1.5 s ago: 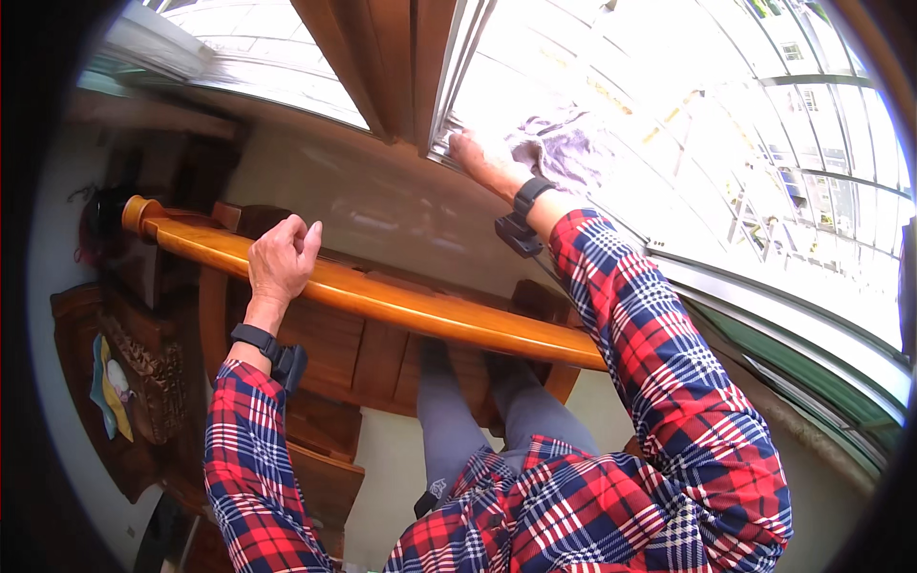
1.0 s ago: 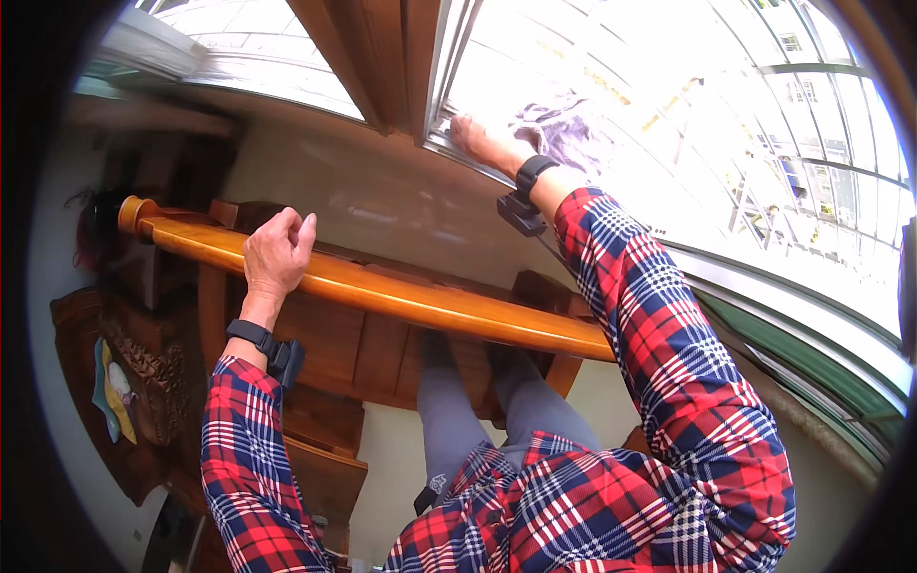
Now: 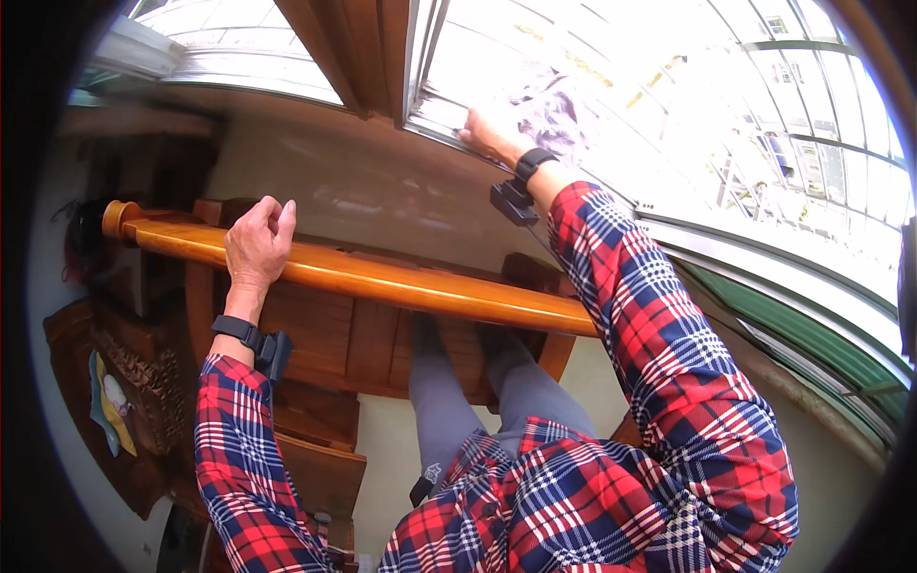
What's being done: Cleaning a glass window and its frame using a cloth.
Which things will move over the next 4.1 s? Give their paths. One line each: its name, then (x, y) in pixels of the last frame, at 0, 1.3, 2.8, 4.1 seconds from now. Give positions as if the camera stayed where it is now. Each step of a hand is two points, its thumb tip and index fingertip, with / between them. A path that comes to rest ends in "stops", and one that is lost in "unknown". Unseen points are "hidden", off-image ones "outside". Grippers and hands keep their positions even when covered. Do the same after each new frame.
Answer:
purple cleaning cloth: (549, 115) (521, 147) (531, 151) (588, 159)
right hand: (454, 138)/(471, 119) (413, 143)/(407, 112) (424, 140)/(419, 118) (647, 153)/(639, 145)

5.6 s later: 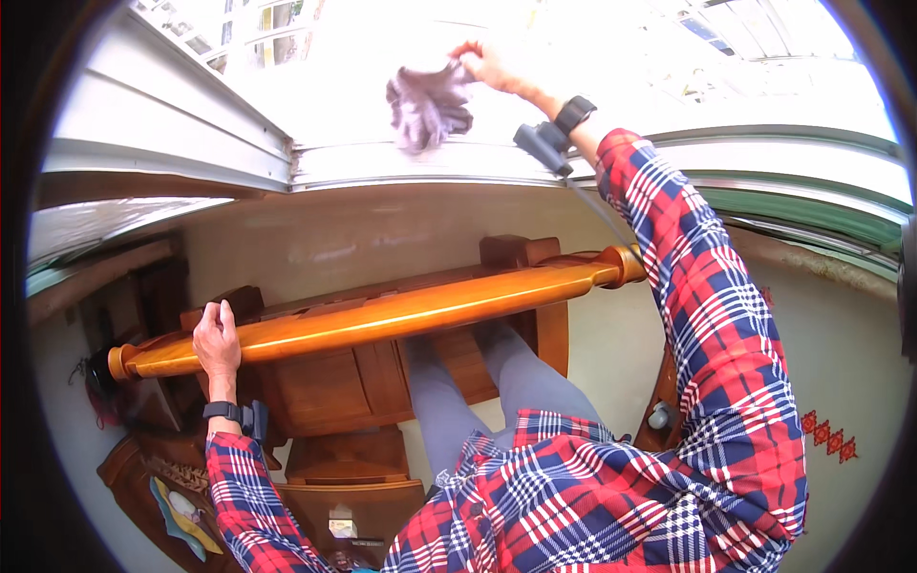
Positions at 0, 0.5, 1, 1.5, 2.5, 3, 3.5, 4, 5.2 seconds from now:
purple cleaning cloth: (428, 103) (412, 133) (421, 116) (326, 92) (433, 121) (441, 121) (450, 106) (446, 108) (451, 126)
left hand: (208, 329)/(209, 343) (221, 324)/(218, 334) (435, 140)/(441, 125) (317, 46)/(300, 47) (533, 143)/(533, 135) (516, 144)/(526, 132) (507, 133)/(518, 121) (512, 145)/(519, 133) (539, 159)/(543, 154)
right hand: (422, 60)/(417, 55) (508, 185)/(507, 176) (491, 138)/(492, 127) (494, 135)/(498, 126) (579, 246)/(573, 247) (576, 246)/(571, 248) (601, 145)/(601, 129) (581, 214)/(582, 204) (574, 247)/(572, 246)

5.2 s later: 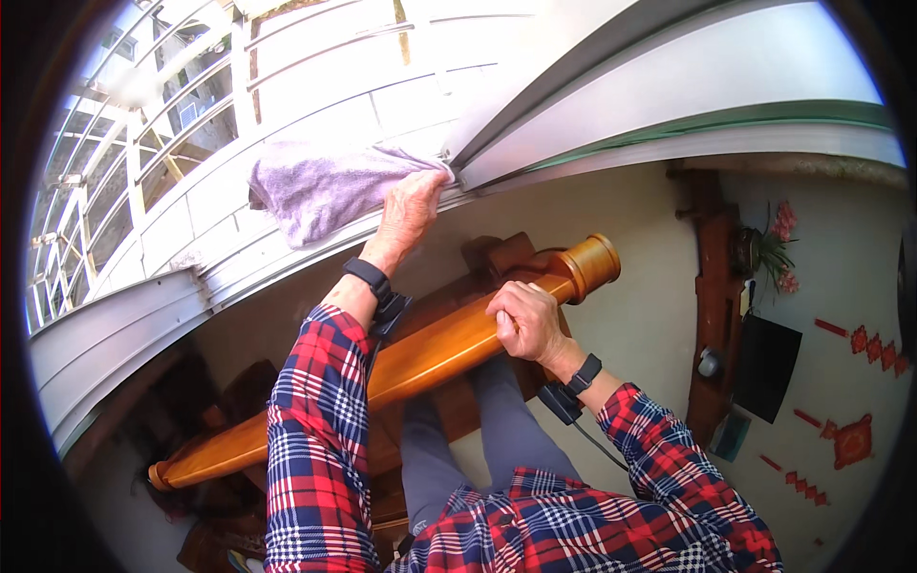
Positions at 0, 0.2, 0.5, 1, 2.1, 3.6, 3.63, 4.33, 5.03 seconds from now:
purple cleaning cloth: (330, 188) (342, 175) (338, 183) (338, 204) (323, 196) (303, 190) (300, 190) (355, 188) (324, 186)
left hand: (445, 189)/(449, 180) (443, 196)/(453, 182) (390, 227)/(397, 207) (438, 209)/(445, 180) (435, 194)/(439, 177) (332, 234)/(334, 218) (323, 236)/(324, 221) (444, 213)/(462, 187) (377, 219)/(378, 208)
right hand: (503, 313)/(502, 312) (503, 311)/(502, 309) (514, 316)/(514, 314) (500, 328)/(498, 329) (510, 308)/(512, 311) (517, 314)/(518, 316) (516, 314)/(517, 316) (519, 307)/(521, 310) (521, 304)/(523, 307)

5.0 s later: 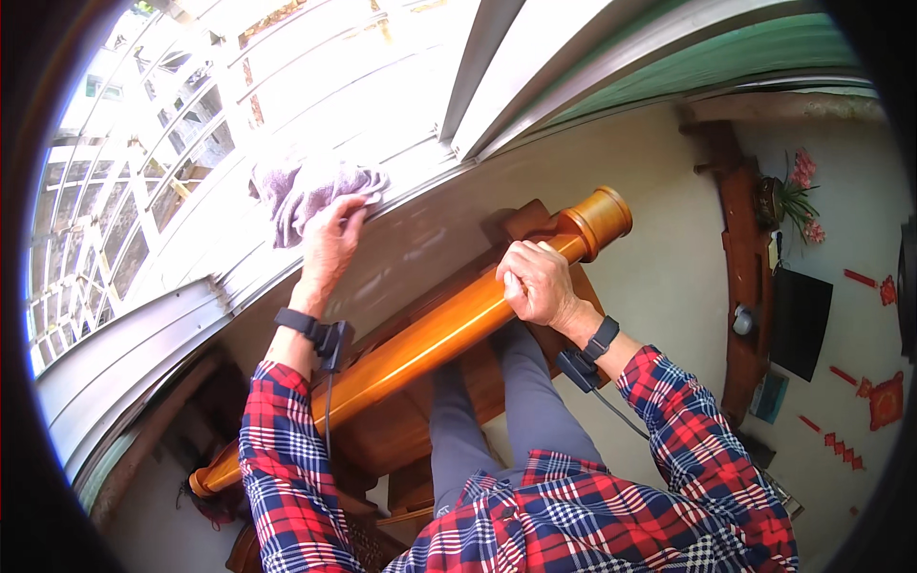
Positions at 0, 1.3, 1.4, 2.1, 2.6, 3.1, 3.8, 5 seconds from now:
purple cleaning cloth: (308, 189) (323, 208) (327, 218) (323, 224) (324, 191) (325, 192) (267, 249) (239, 234)
left hand: (362, 211)/(362, 201) (337, 269)/(338, 253) (311, 284)/(307, 259) (265, 433)/(264, 434) (266, 424)/(265, 432) (268, 438)/(265, 445) (271, 444)/(267, 449) (267, 448)/(263, 451)
right hand: (509, 275)/(512, 277) (497, 294)/(498, 297) (498, 293)/(499, 295) (327, 275)/(312, 268) (325, 192)/(320, 175) (328, 262)/(315, 238) (213, 256)/(222, 247) (192, 309)/(181, 293)

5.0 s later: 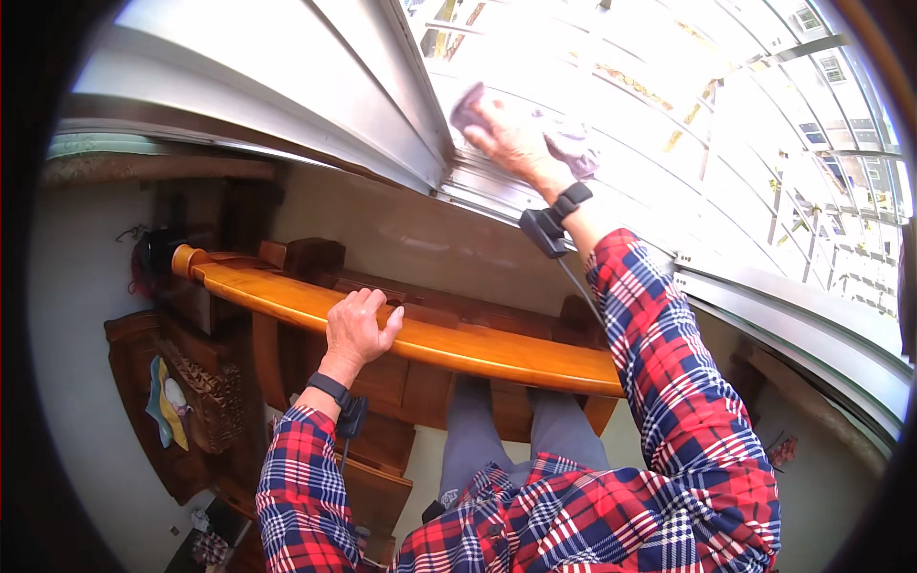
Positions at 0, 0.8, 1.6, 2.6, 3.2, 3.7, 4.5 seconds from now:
purple cleaning cloth: (542, 135) (608, 185) (515, 55) (604, 136) (600, 127) (395, 14) (282, 83)
left hand: (395, 309)/(380, 307) (394, 326)/(373, 324) (410, 297)/(394, 289) (467, 285)/(459, 282) (615, 140)/(633, 128) outside (293, 83)/(282, 85)
right hand: (471, 131)/(475, 107) (589, 210)/(601, 183) (536, 54)/(536, 50) (673, 137)/(676, 140) (675, 138)/(677, 140) (671, 132)/(672, 135) (667, 126)/(668, 126)

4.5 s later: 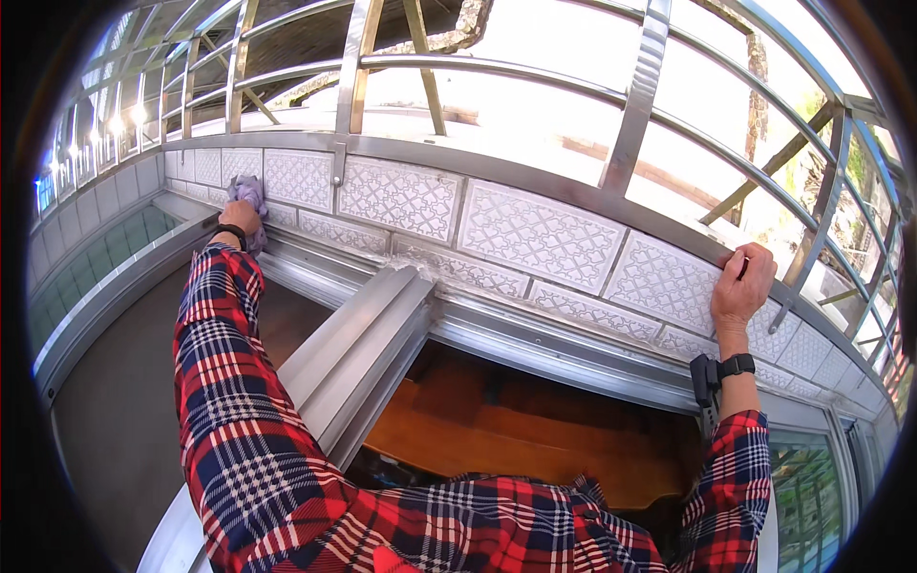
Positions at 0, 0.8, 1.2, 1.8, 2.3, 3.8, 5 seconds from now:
purple cleaning cloth: (248, 201) (366, 257) (210, 168) (263, 222) (254, 202) (247, 211) (382, 262)
left hand: (254, 212)/(246, 211) (363, 247)/(352, 245) (198, 190)/(191, 179) (257, 232)/(256, 226) (248, 218)/(248, 212) (239, 219)/(242, 213) (381, 274)/(371, 260)
right hand: (741, 252)/(742, 252) (748, 270)/(750, 271) (744, 266)/(746, 266) (739, 253)/(739, 252) (739, 251)/(740, 248) (737, 252)/(737, 247) (745, 270)/(750, 268)

